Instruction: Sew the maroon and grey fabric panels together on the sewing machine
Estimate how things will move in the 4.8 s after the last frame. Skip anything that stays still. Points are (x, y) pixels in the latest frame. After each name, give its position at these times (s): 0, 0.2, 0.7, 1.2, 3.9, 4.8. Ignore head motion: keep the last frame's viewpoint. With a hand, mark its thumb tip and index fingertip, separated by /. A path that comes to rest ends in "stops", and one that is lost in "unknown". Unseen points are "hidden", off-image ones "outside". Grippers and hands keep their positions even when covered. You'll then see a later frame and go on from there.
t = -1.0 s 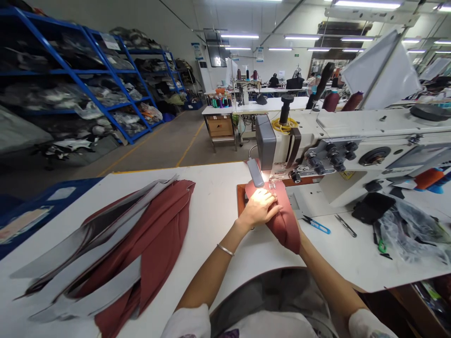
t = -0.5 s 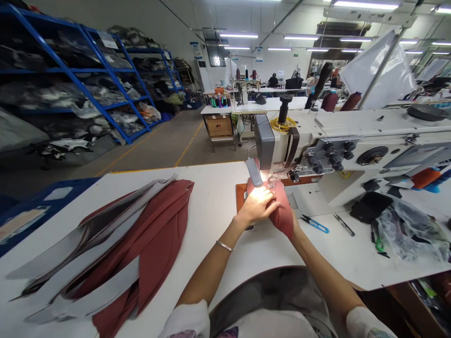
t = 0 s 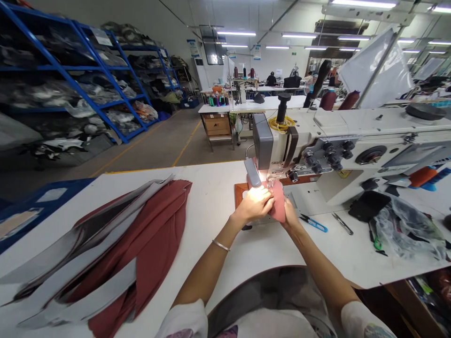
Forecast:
maroon and grey fabric panel: (278, 202) (275, 194) (274, 191) (274, 189) hidden hidden
maroon and grey fabric panel: hidden hidden hidden hidden (236, 246) (264, 252)
left hand: (273, 200)/(272, 203) (272, 200)/(273, 203) (272, 199)/(271, 199) (270, 196)/(271, 195) (258, 259)/(249, 237) (271, 203)/(273, 194)
right hand: (273, 197)/(270, 193) (272, 197)/(270, 195) (271, 197)/(272, 196) (276, 190)/(279, 194) (249, 227)/(254, 203) (273, 199)/(267, 195)

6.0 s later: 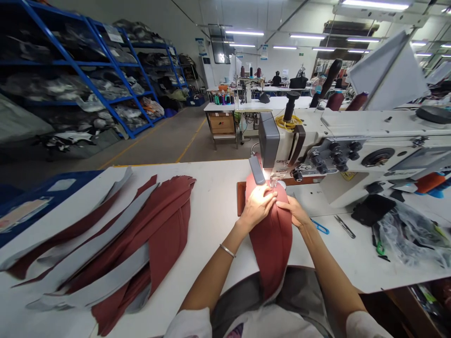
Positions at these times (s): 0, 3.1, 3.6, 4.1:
maroon and grey fabric panel: (271, 235) (282, 219) (284, 210) (280, 200)
left hand: (274, 199)/(278, 194) (283, 208)/(279, 201) (281, 205)/(279, 201) (276, 200)/(277, 201)

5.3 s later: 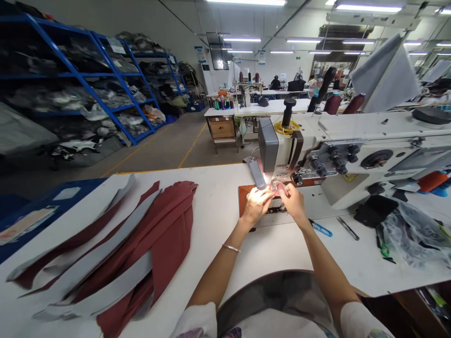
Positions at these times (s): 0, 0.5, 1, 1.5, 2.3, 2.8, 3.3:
maroon and grey fabric panel: (279, 190) (275, 187) (256, 175) (256, 175) hidden hidden hidden
maroon and grey fabric panel: hidden hidden (138, 237) (132, 235) (273, 247) (274, 244) (273, 243)
left hand: (272, 196)/(275, 194) (270, 192)/(273, 191) (217, 197)/(213, 189) (165, 206)/(156, 215) (258, 215)/(260, 205) (274, 205)/(278, 197) (275, 202)/(279, 195)
right hand: (280, 190)/(285, 195) (280, 186)/(283, 192) (295, 205)/(297, 204) (271, 233)/(273, 234) (265, 201)/(266, 195) (277, 203)/(274, 196) (278, 211)/(273, 194)

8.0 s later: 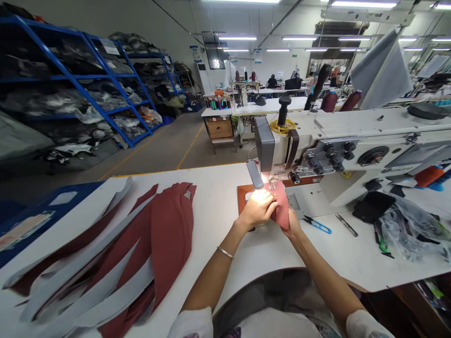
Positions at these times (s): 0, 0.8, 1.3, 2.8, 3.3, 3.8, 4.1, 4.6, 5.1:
maroon and grey fabric panel: (281, 206) (276, 193) (276, 192) (256, 175) hidden hidden hidden hidden hidden
maroon and grey fabric panel: (171, 237) (171, 237) (171, 237) (163, 240) (255, 246) (270, 245) (273, 244) (271, 241) (271, 238)
left hand: (278, 204)/(277, 202) (274, 200)/(275, 200) (272, 198)/(274, 196) (179, 225)/(169, 228) (253, 250)/(254, 242) (273, 206)/(277, 197) stops

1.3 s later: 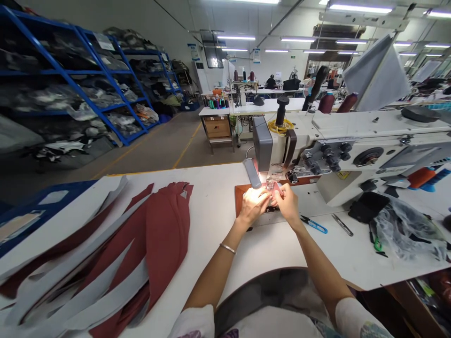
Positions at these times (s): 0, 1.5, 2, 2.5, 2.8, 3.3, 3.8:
maroon and grey fabric panel: (273, 192) (254, 175) hidden hidden hidden hidden hidden
maroon and grey fabric panel: (166, 237) (158, 239) (252, 245) (267, 244) (270, 243) (268, 240) (268, 237)
left hand: (269, 197)/(272, 195) (175, 225)/(165, 227) (250, 249)/(251, 242) (271, 205)/(275, 197) stops
right hand: (275, 190)/(279, 193) (257, 232)/(255, 231) (262, 208)/(258, 197) (271, 201)/(268, 196) (272, 198)/(268, 193) (274, 211)/(270, 196) (275, 208)/(270, 197)

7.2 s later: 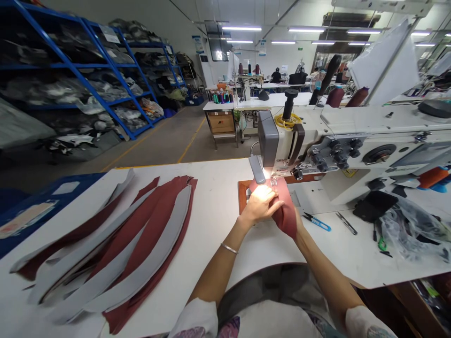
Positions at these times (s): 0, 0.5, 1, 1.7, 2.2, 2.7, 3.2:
maroon and grey fabric panel: (284, 208) (279, 202) (279, 193) (280, 185) stops
left hand: (283, 203)/(279, 198) (276, 196)/(276, 199) (277, 198)/(276, 201) (274, 194)/(275, 192) (270, 188)/(272, 187) stops

